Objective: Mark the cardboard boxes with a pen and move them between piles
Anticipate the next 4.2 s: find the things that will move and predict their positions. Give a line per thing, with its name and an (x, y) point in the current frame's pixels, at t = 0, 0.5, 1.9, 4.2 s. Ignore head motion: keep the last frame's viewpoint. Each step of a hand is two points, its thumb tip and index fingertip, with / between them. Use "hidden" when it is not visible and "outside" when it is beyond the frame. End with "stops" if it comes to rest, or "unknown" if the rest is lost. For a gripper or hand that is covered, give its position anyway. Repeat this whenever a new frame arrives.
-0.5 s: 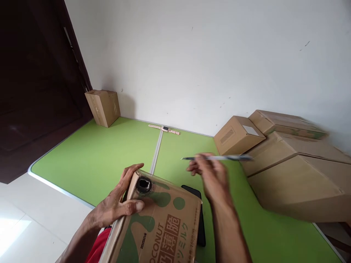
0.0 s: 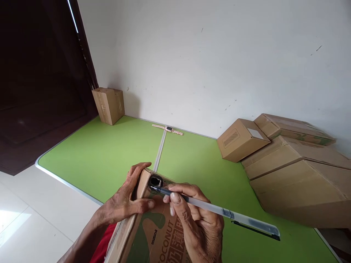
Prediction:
black and clear pen: (215, 209) (222, 206) (184, 160) (184, 160)
green-printed coconut cardboard box: (154, 226) (158, 219) (159, 222) (157, 224)
left hand: (152, 203)/(152, 165) (152, 200)/(152, 165) (141, 186)/(142, 165) (137, 186)/(138, 166)
right hand: (171, 192)/(166, 191) (179, 190)/(174, 194) (187, 216)/(197, 219) unknown

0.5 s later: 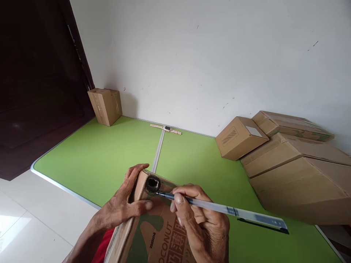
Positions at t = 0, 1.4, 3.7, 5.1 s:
black and clear pen: (220, 209) (183, 159) stops
green-printed coconut cardboard box: (154, 226) (155, 224) (154, 226) (130, 202)
left hand: (149, 203)/(149, 167) (137, 190)/(139, 166) (134, 190)/(136, 168) (99, 191)/(109, 181)
right hand: (176, 192)/(171, 197) (187, 217)/(197, 219) unknown

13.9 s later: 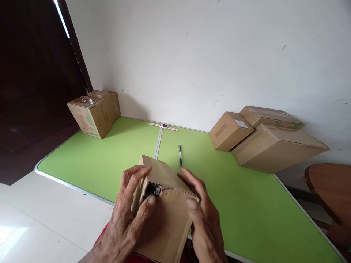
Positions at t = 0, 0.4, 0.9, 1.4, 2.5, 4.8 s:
black and clear pen: (180, 157) (180, 157) (180, 157) (180, 157) (224, 192) hidden
plain taped cardboard box: (163, 210) (162, 196) (167, 196) (168, 201) (164, 197) (166, 186)
left hand: (149, 193)/(151, 170) (151, 197)/(160, 185) (160, 194)/(167, 174) (153, 178)/(157, 166) (161, 182)/(157, 154) (137, 176)/(137, 167)

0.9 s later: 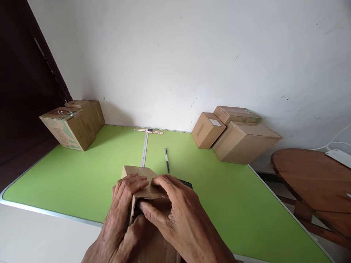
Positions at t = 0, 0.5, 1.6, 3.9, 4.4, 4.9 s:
black and clear pen: (167, 160) (167, 160) (195, 197) hidden hidden (152, 170)
plain taped cardboard box: (148, 208) (150, 213) (147, 209) (153, 195) (113, 189) (71, 182)
left hand: (141, 207)/(147, 185) (133, 192)/(138, 176) (143, 193)/(139, 163) (122, 189)/(122, 179) unknown
right hand: (150, 201)/(149, 196) (174, 150)/(172, 159) (154, 186)/(148, 184) unknown

